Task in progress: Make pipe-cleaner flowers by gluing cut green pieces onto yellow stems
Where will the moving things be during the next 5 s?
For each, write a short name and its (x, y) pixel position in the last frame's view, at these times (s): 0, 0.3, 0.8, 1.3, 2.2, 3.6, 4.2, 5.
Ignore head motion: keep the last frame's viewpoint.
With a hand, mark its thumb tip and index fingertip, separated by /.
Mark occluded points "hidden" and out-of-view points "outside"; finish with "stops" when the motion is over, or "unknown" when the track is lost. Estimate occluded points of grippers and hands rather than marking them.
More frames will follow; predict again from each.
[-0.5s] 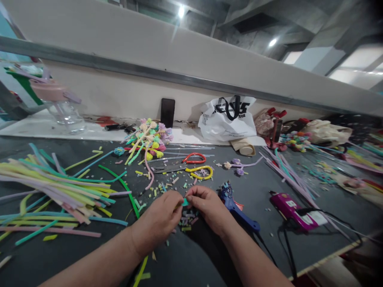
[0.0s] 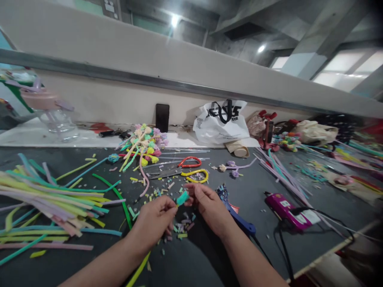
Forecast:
green pipe-cleaner flower on yellow stem: (180, 202) (178, 199) (181, 202) (181, 202) (178, 208) (184, 208) (176, 212) (175, 209)
left hand: (176, 208)/(175, 212) (177, 201)/(176, 215) (179, 206)/(178, 217) (179, 205)/(178, 216) (179, 210)/(177, 207) (174, 193)/(180, 203) (178, 216)/(175, 214) (174, 211)/(173, 214)
right hand: (195, 188)/(188, 188) (187, 197)/(183, 192) (183, 207)/(179, 205) (183, 208)/(180, 206) (184, 205)/(185, 201) (192, 204)/(194, 200) (184, 211)/(187, 206) (181, 207)/(182, 204)

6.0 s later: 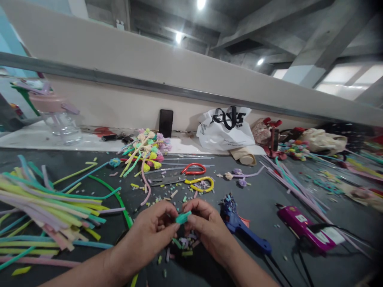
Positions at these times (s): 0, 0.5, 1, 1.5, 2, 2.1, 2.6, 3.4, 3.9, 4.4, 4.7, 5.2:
left hand: (180, 226)/(179, 223) (180, 224)/(179, 224) (183, 217)/(177, 217) (184, 220)/(177, 222) (179, 220)/(177, 219) (177, 219)/(176, 216) (178, 227)/(179, 228) (179, 214)/(179, 226) (181, 218)/(177, 227) (177, 225)/(179, 231) (176, 224)/(178, 234) (173, 235)/(175, 238)

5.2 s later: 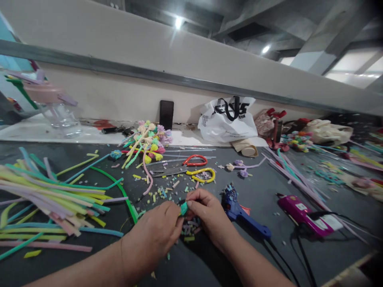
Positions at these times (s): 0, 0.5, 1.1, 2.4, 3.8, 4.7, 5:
green pipe-cleaner flower on yellow stem: (183, 210) (182, 209) (182, 208) (183, 211) (183, 209) (175, 211) (181, 221)
left hand: (176, 222)/(178, 225) (175, 218)/(176, 225) (183, 210)/(180, 218) (181, 212)/(182, 219) (183, 214)/(181, 217) (179, 208)/(177, 217) (184, 218)/(181, 227)
right hand: (186, 204)/(190, 203) (186, 204)/(189, 204) (187, 203)/(193, 204) (186, 208)/(190, 207) (191, 206)/(191, 199) (258, 178)/(252, 168) (205, 172)/(195, 164)

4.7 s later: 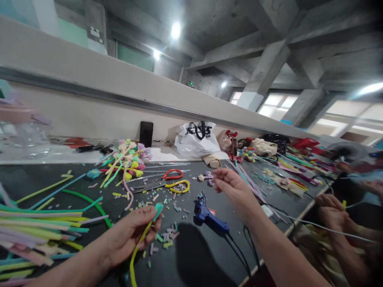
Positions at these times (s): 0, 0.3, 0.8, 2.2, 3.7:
green pipe-cleaner flower on yellow stem: (156, 215) (161, 223) (149, 206) (155, 195) (156, 208)
scissors with red and yellow handles: (165, 183) (165, 183) (170, 173) (175, 222) (173, 227)
left hand: (158, 212)/(157, 220) (163, 219)/(161, 228) (147, 193)/(154, 206) (159, 197)/(156, 195) (164, 203)/(161, 206)
right hand: (212, 181)/(209, 175) (180, 182)/(172, 176) (179, 177)/(171, 164) (172, 240)/(175, 211) (167, 237)/(169, 218)

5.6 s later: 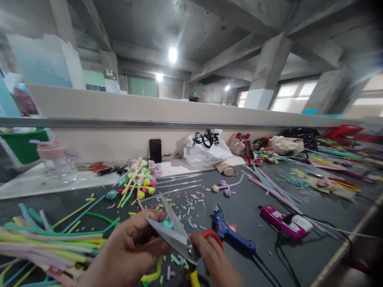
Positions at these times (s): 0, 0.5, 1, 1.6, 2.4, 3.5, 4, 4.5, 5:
scissors with red and yellow handles: hidden hidden (187, 254) (188, 254) (185, 248) hidden (199, 251) (194, 256) (196, 260)
left hand: (177, 242)/(168, 224) (177, 242)/(176, 228) (174, 239)/(176, 239) (170, 235)/(169, 229) (169, 241)/(168, 227) (173, 236)/(169, 226) (167, 224)/(170, 220) (172, 233)/(168, 224) (173, 235)/(172, 227)

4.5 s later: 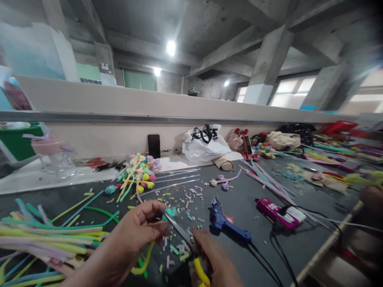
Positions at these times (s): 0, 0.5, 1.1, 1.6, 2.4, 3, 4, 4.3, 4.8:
green pipe-cleaner flower on yellow stem: (168, 216) (168, 221) (155, 211) (150, 198) (157, 202) (158, 205) (158, 213) (160, 213) (161, 207)
scissors with red and yellow handles: (193, 246) (195, 249) (188, 235) (190, 243) stops
left hand: (172, 224)/(168, 216) (172, 226)/(171, 218) (157, 204)/(161, 202) (152, 195)/(156, 183) (159, 202)/(160, 196) (158, 204)/(161, 199) (160, 212)/(163, 207) (159, 208)/(165, 204) (158, 206)/(163, 196)
right hand: (198, 271)/(186, 234) (187, 269)/(181, 250) (190, 249)/(186, 221) (153, 202)/(145, 210) (162, 200)/(158, 212) (166, 199)/(157, 218) (162, 215)/(155, 227) (166, 209)/(157, 225) (162, 207)/(161, 217)

